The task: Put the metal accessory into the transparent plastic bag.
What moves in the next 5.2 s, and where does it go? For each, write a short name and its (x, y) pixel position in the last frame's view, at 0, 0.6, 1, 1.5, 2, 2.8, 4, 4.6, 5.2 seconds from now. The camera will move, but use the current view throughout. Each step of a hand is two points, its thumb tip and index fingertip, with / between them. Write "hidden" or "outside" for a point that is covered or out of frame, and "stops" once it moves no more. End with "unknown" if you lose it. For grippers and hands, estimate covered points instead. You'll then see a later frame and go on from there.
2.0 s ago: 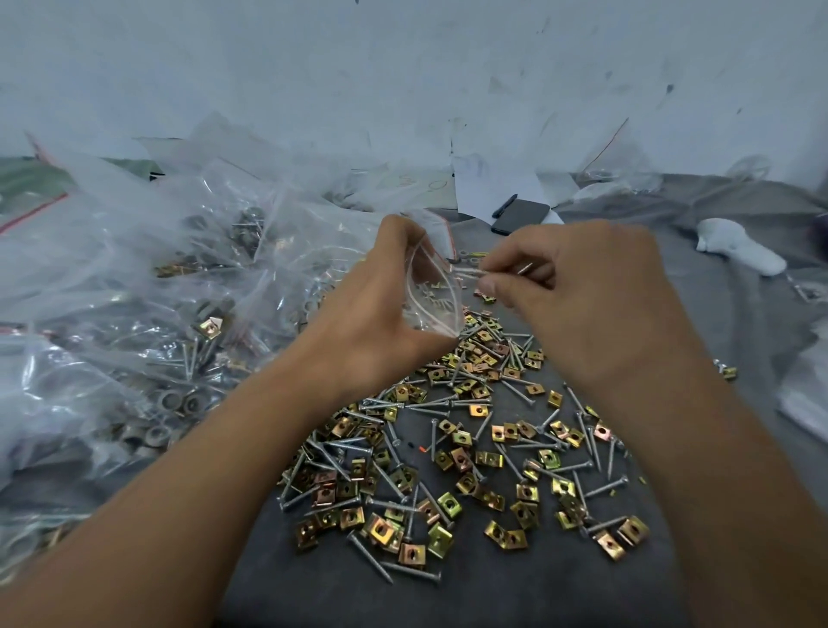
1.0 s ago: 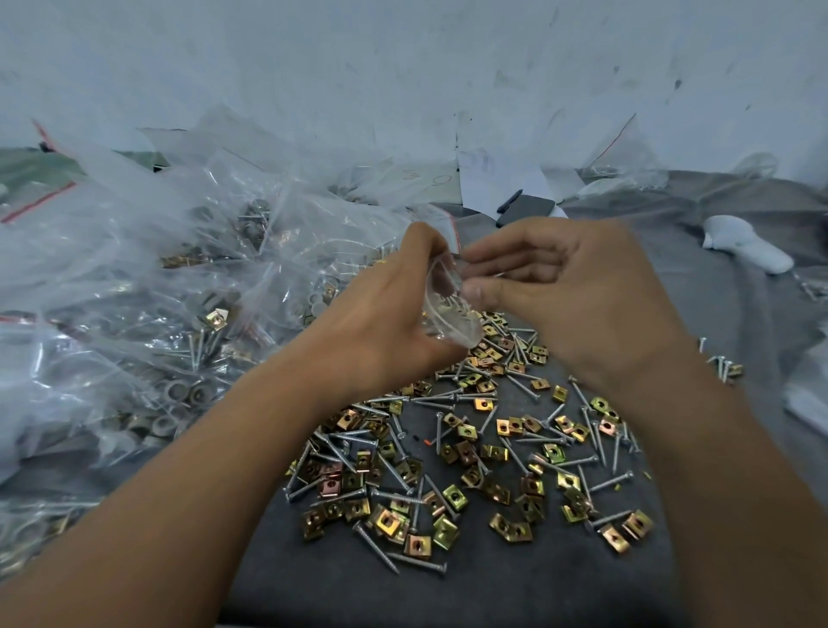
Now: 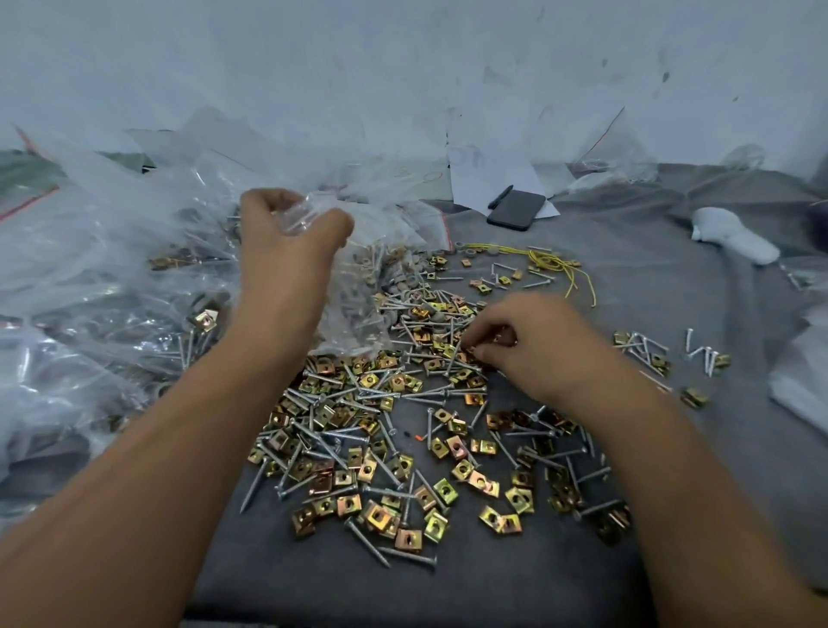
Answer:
small clear zip bag: (339, 278) (342, 276) (347, 278) (349, 280) (348, 281) (348, 280) (440, 300) (373, 292) (346, 279)
bunch of brass clip nuts: hidden hidden hidden hidden hidden (467, 287) (453, 266) hidden hidden
left hand: (349, 214)/(307, 190) (355, 222)/(311, 195) (358, 225)/(314, 197) (363, 223)/(323, 197) (365, 225)/(325, 198) (364, 218)/(328, 196) (467, 323)/(438, 246) (391, 246)/(347, 203) (352, 224)/(302, 195)
right hand: (474, 345)/(458, 337) (459, 358)/(442, 348) (483, 356)/(460, 335) (459, 352)/(435, 344) (449, 361)/(431, 343) (472, 294)/(454, 277) (464, 260)/(456, 234) (468, 310)/(453, 301) (441, 355)/(423, 348)

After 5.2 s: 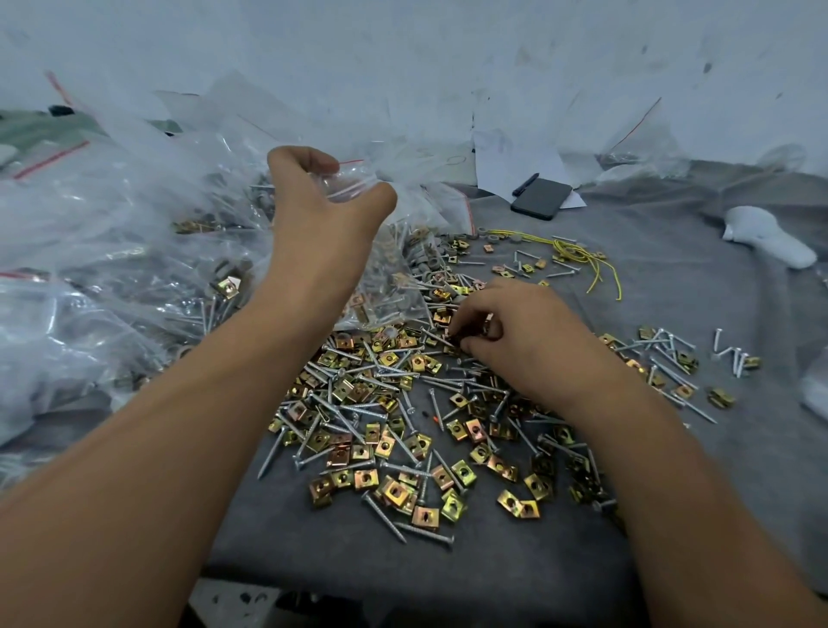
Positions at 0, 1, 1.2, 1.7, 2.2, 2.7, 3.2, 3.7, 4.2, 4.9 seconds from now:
small clear zip bag: (373, 253) (376, 254) (375, 254) (374, 253) (374, 250) (372, 250) (375, 253) (376, 253) (408, 265) (492, 286)
bunch of brass clip nuts: hidden (460, 324) (468, 324) (479, 319) (490, 315) (503, 310) (534, 291) (567, 272) (562, 262) (520, 261)
left hand: (383, 195)/(333, 163) (393, 195)/(342, 166) (391, 195)/(343, 167) (395, 192)/(349, 167) (388, 188)/(346, 163) (383, 189)/(345, 166) (392, 197)/(350, 164) (393, 188)/(354, 159) (440, 243)/(406, 190) (526, 297)/(479, 246)
right hand: (462, 338)/(444, 330) (447, 335)/(431, 322) (451, 331)/(437, 319) (446, 346)/(434, 333) (443, 320)/(442, 316) (485, 268)/(475, 290) (432, 347)/(447, 353) (574, 255)/(570, 253) (562, 262)/(531, 232) (513, 264)/(496, 210)

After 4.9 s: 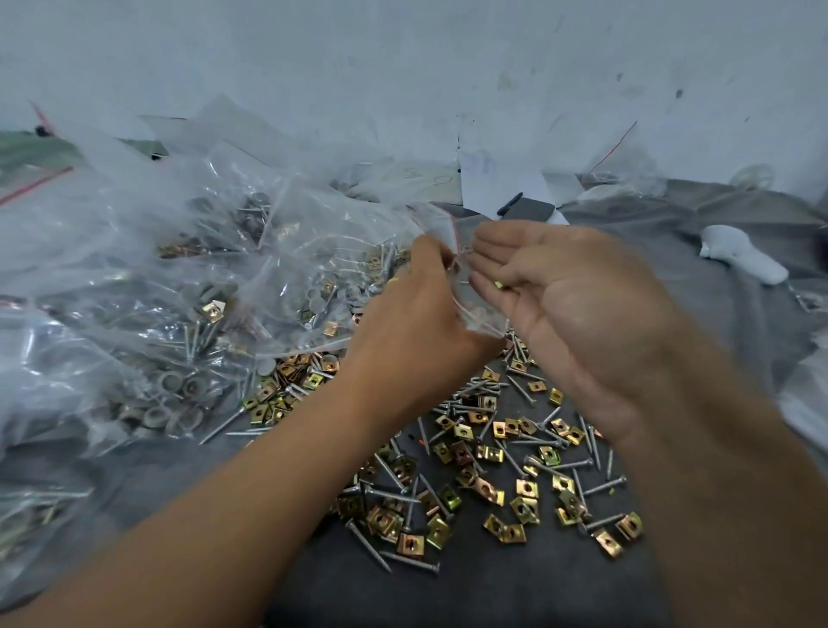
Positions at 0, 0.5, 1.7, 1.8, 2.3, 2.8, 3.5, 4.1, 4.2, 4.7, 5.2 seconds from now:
small clear zip bag: (474, 308) (459, 293) (316, 257) (316, 254) (304, 242) (302, 239) (294, 232) (290, 232) (291, 230) (283, 226) (284, 228)
left hand: (507, 319)/(461, 269) (488, 307)/(450, 265) (333, 165)/(272, 166) (329, 158)/(270, 161) (300, 140)/(262, 152) (303, 146)/(270, 153) (283, 144)/(276, 156) (269, 138)/(277, 152) (266, 133)/(276, 149) (260, 137)/(266, 151) (261, 135)/(268, 147)
right hand: (494, 287)/(476, 235) (496, 258)/(456, 204) (476, 273)/(464, 270) (460, 264)/(446, 265) (455, 270)/(399, 259) (450, 279)/(389, 241) (396, 271)/(387, 270) (452, 294)/(442, 284) (466, 284)/(456, 273) (424, 276)/(413, 262) (505, 237)/(486, 234)

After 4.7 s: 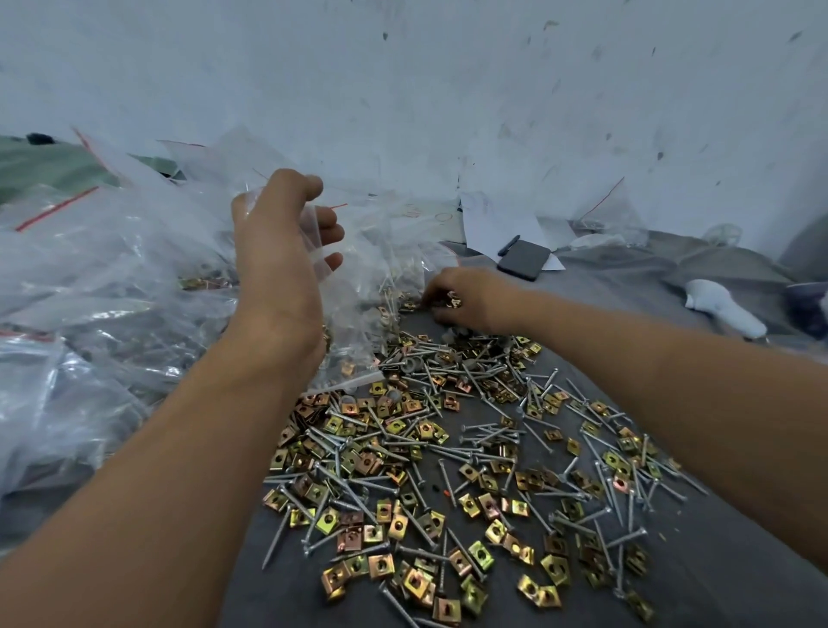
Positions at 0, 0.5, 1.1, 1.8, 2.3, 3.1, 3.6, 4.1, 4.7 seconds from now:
small clear zip bag: (320, 268) (320, 270) (323, 264) (311, 265) (317, 267) (339, 278) (351, 290) (357, 292) (365, 297)
left hand: (313, 185)/(307, 193) (313, 183)/(309, 190) (313, 182)/(313, 189) (306, 182)/(302, 188) (318, 187)/(326, 196) (342, 187)/(345, 199) (358, 198)/(365, 211) (371, 197)/(377, 210) (382, 210)/(384, 221)
right hand: (435, 315)/(423, 300) (515, 282)/(495, 277) (502, 294)/(473, 299) (451, 294)/(428, 286) (496, 331)/(469, 326) (500, 344)/(478, 330) (504, 342)/(479, 332) (497, 347)/(478, 335) (497, 348)/(494, 339)

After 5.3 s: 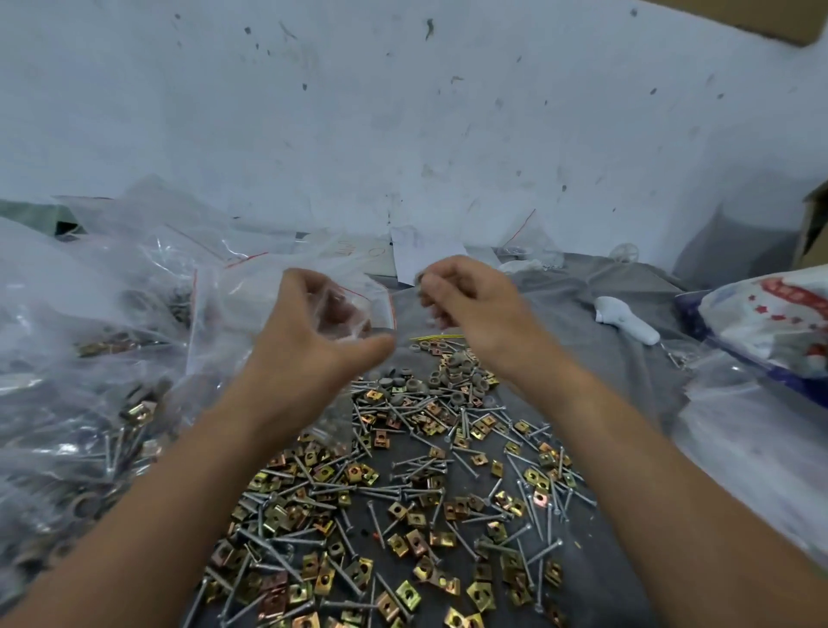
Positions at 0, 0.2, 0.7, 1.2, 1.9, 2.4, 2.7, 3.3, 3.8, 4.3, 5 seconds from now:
small clear zip bag: (336, 363) (367, 375) (382, 375) (358, 366) (341, 366) (340, 367) (359, 371) (395, 392) (374, 377) (366, 371) (371, 370)
gray plastic cap: (422, 278) (417, 277) (383, 322) hidden hidden hidden hidden hidden hidden hidden hidden
gray plastic cap: hidden hidden hidden hidden hidden hidden (475, 306) (397, 343) hidden hidden hidden
left hand: (401, 344)/(345, 301) (419, 371)/(372, 316) (434, 375)/(376, 321) (409, 352)/(346, 308) (381, 333)/(319, 301) (376, 333)/(319, 306) (406, 361)/(349, 317) (435, 401)/(388, 337) (417, 376)/(359, 318) (407, 363)/(347, 314) (419, 368)/(359, 317)
right hand: (429, 283)/(420, 289) (430, 271)/(413, 284) (384, 316)/(380, 328) (470, 319)/(461, 329) (457, 341)/(462, 331) (450, 383)/(445, 376) (483, 306)/(470, 304) (391, 363)/(396, 340) (473, 307)/(472, 305) (465, 377)/(446, 370) (453, 309)/(451, 299)

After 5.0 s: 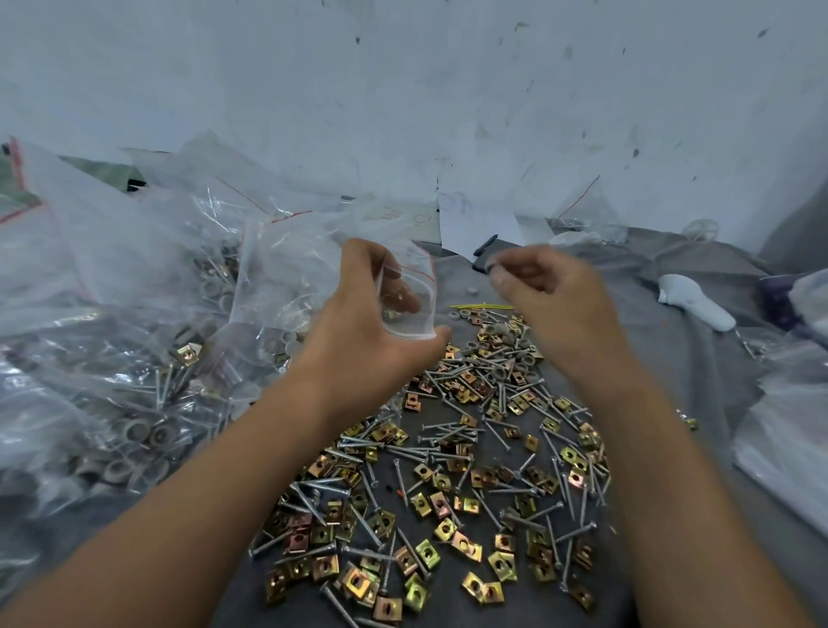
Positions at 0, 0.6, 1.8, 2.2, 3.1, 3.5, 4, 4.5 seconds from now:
small clear zip bag: (404, 326) (403, 325) (429, 325) (432, 322) (420, 328) (423, 330) (419, 331) (412, 327)
gray plastic cap: (493, 267) (417, 279) hidden hidden hidden hidden hidden hidden
left hand: (454, 328)/(395, 272) (449, 323)/(382, 269) (383, 261)/(390, 255) (397, 267)/(396, 267) (405, 270)/(402, 274) (406, 273)/(404, 275) (411, 284)/(403, 279) (411, 271)/(408, 268)
right hand: (496, 272)/(494, 260) (407, 271)/(428, 266) (482, 270)/(485, 259) (486, 271)/(483, 262) (449, 276)/(444, 271) (451, 277)/(448, 269) (432, 285)/(425, 272) (440, 276)/(433, 266)

